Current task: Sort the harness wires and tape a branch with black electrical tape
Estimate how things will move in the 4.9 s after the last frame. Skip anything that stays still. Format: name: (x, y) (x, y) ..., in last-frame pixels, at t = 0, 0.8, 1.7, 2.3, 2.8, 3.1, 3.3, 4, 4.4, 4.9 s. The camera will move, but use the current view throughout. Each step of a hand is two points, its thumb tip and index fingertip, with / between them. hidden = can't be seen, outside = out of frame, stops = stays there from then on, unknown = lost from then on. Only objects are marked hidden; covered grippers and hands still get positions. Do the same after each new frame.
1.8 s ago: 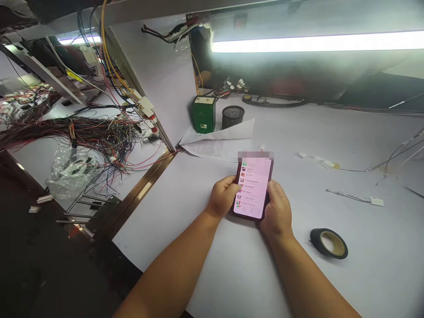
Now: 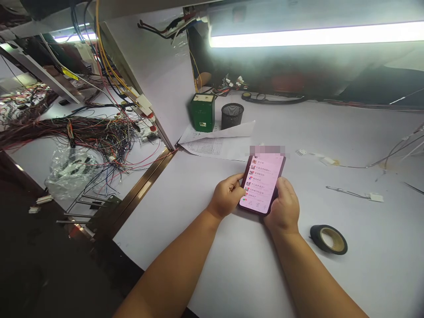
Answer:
smartphone in dark red case: (262, 183) (261, 183) (261, 183) (261, 184) (260, 184) (257, 183) (255, 183) (247, 178) (242, 176) (243, 175)
left hand: (244, 191)/(251, 175) (245, 191)/(250, 176) (249, 193)/(252, 179) (258, 195)/(252, 178) (256, 190)/(252, 179) (241, 176)/(245, 189) (240, 174)/(245, 186) (232, 170)/(242, 177) (227, 168)/(237, 172) (227, 168)/(237, 172)
right hand: (278, 178)/(272, 187) (277, 177)/(272, 187) (277, 178)/(271, 185) (277, 179)/(271, 186) (276, 179)/(269, 184) (274, 179)/(265, 181) (272, 178)/(262, 180) (259, 183)/(257, 171) (246, 193)/(253, 168) (249, 191)/(252, 169)

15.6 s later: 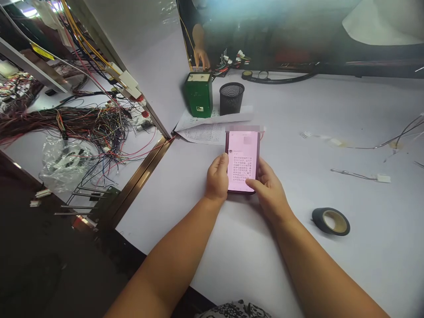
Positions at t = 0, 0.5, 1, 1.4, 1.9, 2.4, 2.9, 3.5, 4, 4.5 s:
right hand: (247, 179)/(252, 152) (248, 179)/(252, 152) (251, 174)/(252, 152) (249, 182)/(251, 153) (249, 182)/(251, 152) (249, 182)/(251, 152) (248, 182)/(251, 152) (249, 182)/(251, 152) (251, 178)/(252, 152) (244, 187)/(250, 151)

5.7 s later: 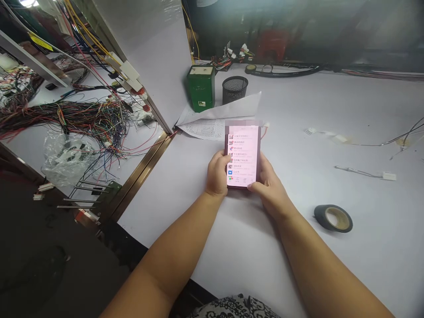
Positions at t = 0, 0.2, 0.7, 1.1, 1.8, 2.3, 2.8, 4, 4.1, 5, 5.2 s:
left hand: (229, 155)/(236, 155) (231, 158)/(236, 155) (233, 162)/(236, 154) (234, 158)/(237, 154) (234, 156)/(237, 153) (229, 152)/(234, 157) (231, 159)/(235, 153) (231, 158)/(236, 154) (231, 157)/(236, 154) (220, 149)/(236, 149) (222, 148)/(236, 149)

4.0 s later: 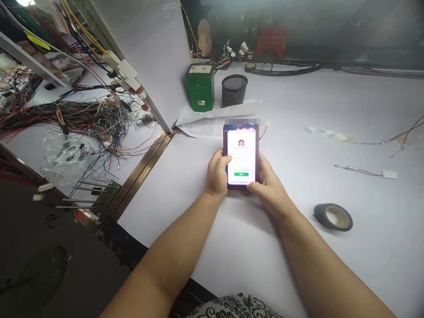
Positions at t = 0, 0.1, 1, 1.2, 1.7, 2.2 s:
left hand: (231, 157)/(235, 153) (230, 156)/(235, 153) (220, 148)/(236, 148) (221, 147)/(236, 148) (222, 147)/(235, 146) (227, 150)/(235, 153)

